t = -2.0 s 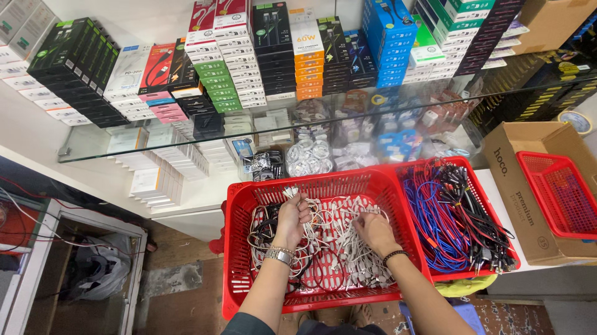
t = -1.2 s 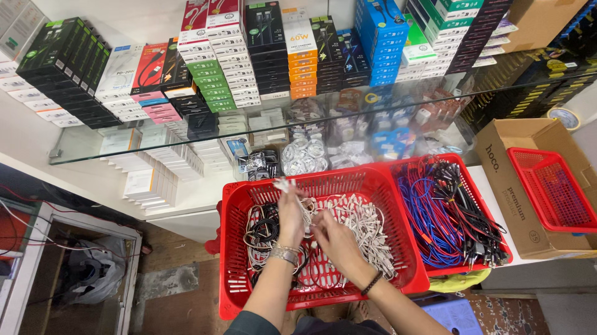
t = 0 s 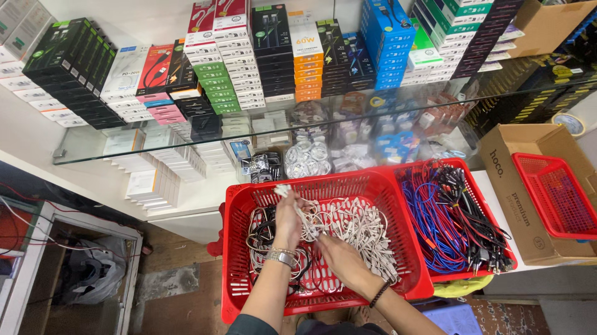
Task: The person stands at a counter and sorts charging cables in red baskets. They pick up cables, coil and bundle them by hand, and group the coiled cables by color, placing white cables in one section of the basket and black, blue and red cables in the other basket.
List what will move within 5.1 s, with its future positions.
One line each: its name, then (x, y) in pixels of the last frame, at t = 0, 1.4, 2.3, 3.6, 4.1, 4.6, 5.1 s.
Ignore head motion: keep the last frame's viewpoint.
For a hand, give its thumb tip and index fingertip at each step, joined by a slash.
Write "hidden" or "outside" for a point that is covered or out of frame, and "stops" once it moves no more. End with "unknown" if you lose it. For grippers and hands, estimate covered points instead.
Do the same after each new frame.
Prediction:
thick bundle of short white cables: (298, 208) (288, 211) (325, 212) (319, 215) (289, 218) (309, 221) (301, 218)
left hand: (291, 191)/(297, 197) (285, 188)/(290, 197) (331, 199)/(329, 206) (320, 195)/(326, 204) (282, 195)/(289, 204) (307, 201)/(313, 210) (300, 201)/(307, 210)
right hand: (319, 242)/(319, 237) (354, 223)/(365, 226) (332, 222)/(338, 224) (328, 229)/(333, 225) (348, 213)/(358, 217) (330, 210)/(333, 211) (323, 229)/(324, 229)

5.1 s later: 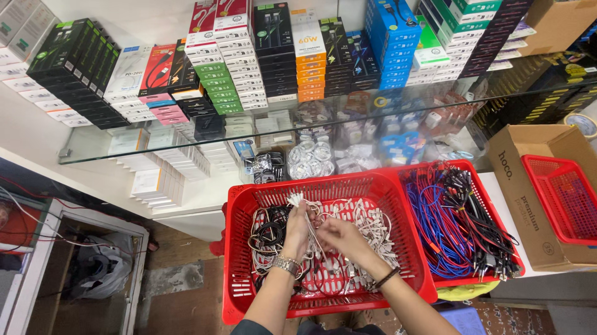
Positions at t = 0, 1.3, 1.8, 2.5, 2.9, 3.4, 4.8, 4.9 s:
thick bundle of short white cables: (304, 219) (311, 230) (319, 227) (328, 221) (323, 215) (318, 214) (310, 213) (306, 211)
left hand: (303, 201)/(311, 210) (308, 205)/(312, 214) (313, 202)/(318, 210) (332, 198)/(331, 207) (325, 195)/(330, 205) (314, 192)/(321, 196) (299, 182)/(305, 189) (296, 182)/(302, 189)
right hand: (326, 230)/(326, 230) (360, 212)/(366, 204) (365, 236)/(373, 239) (343, 209)/(349, 217) (332, 230)/(339, 236) (376, 247)/(377, 243) (358, 209)/(357, 211) (359, 227)/(358, 224)

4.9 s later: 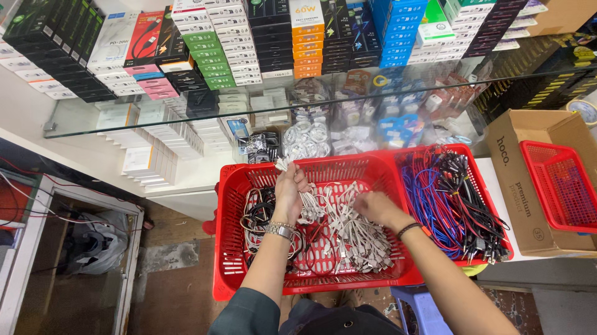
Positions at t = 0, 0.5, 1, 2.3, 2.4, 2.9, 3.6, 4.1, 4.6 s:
thick bundle of short white cables: (301, 193) (300, 197) (302, 199) (304, 199) (306, 200) (310, 204) stops
left hand: (291, 163)/(298, 171) (289, 168)/(295, 174) (291, 171)/(297, 177) (296, 171)/(299, 178) (297, 172)/(300, 179) (303, 176)/(306, 183) stops
right hand: (354, 210)/(352, 206) (359, 221)/(363, 207) (362, 215)/(366, 204) (355, 226)/(370, 205) (360, 228)/(375, 206) (343, 247)/(350, 213) (344, 245)/(371, 231) (337, 249)/(372, 226) (369, 233)/(360, 209)

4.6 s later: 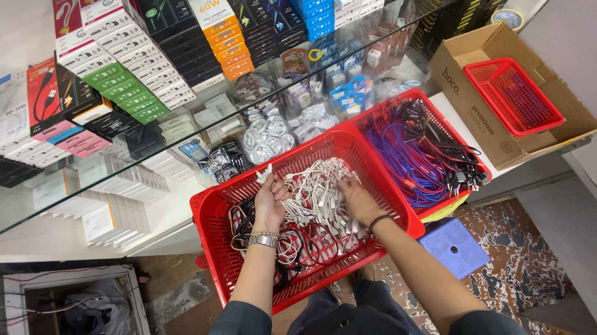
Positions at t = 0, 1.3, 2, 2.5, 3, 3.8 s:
thick bundle of short white cables: (285, 199) (267, 203) (315, 175) (305, 169) (298, 168) (297, 170)
left hand: (270, 174)/(275, 180) (250, 180)/(261, 186) (316, 160)/(325, 165) (296, 147)/(303, 150) (285, 151)/(293, 151) (281, 146)/(289, 146)
right hand: (354, 201)/(337, 181) (308, 206)/(307, 187) (302, 150)/(291, 143) (308, 76)/(308, 63) (298, 56)/(300, 54) (297, 50)/(295, 51)

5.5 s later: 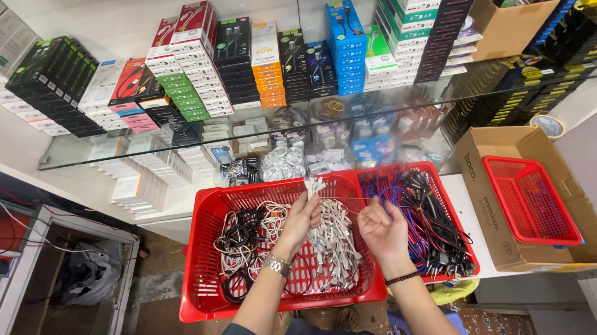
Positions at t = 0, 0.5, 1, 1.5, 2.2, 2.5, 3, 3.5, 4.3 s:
thick bundle of short white cables: (320, 214) (337, 219) (323, 211) (346, 222) (426, 213) (433, 214) stops
small bunch of short white cables: hidden hidden hidden hidden hidden hidden hidden (297, 231) (313, 219)
left hand: (316, 198)/(319, 203) (336, 211)/(336, 206) (313, 198)/(320, 199) (346, 213)/(349, 213) (365, 180)/(372, 181) (301, 202)/(308, 202) (317, 225)/(332, 237) (292, 224)/(302, 219) (308, 208)/(319, 205)
right hand: (379, 196)/(373, 198) (329, 200)/(335, 179) (381, 199)/(374, 193) (351, 214)/(357, 184) (424, 223)/(440, 201) (388, 208)/(393, 196) (331, 236)/(333, 235) (337, 220)/(340, 215) (320, 230)/(320, 232)

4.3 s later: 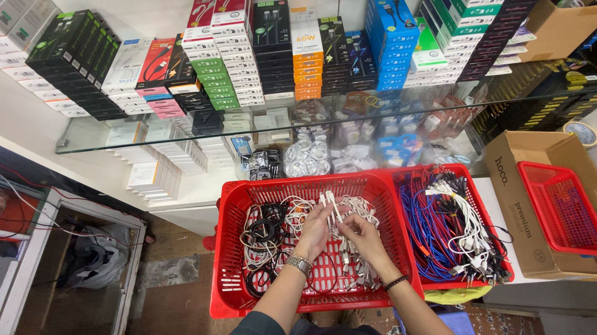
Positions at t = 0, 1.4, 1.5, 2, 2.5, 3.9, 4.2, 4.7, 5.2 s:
small bunch of short white cables: (333, 216) (302, 213) (298, 217) (308, 225) (290, 206) (318, 225) (321, 221) (314, 223) (326, 223)
left hand: (330, 204)/(340, 202) (303, 200)/(310, 203) (296, 204)/(305, 206) (307, 205)/(314, 209) (287, 190)/(297, 199) (315, 202)/(326, 208) (322, 201)/(327, 207) (315, 203)/(321, 209) (324, 203)/(332, 210)
right hand: (339, 227)/(340, 229) (347, 203)/(349, 201) (339, 203)/(341, 193) (330, 193)/(331, 188) (342, 223)/(346, 221) (338, 214)/(337, 214) (336, 237)/(336, 241) (355, 221)/(361, 218) (333, 226)/(338, 231)

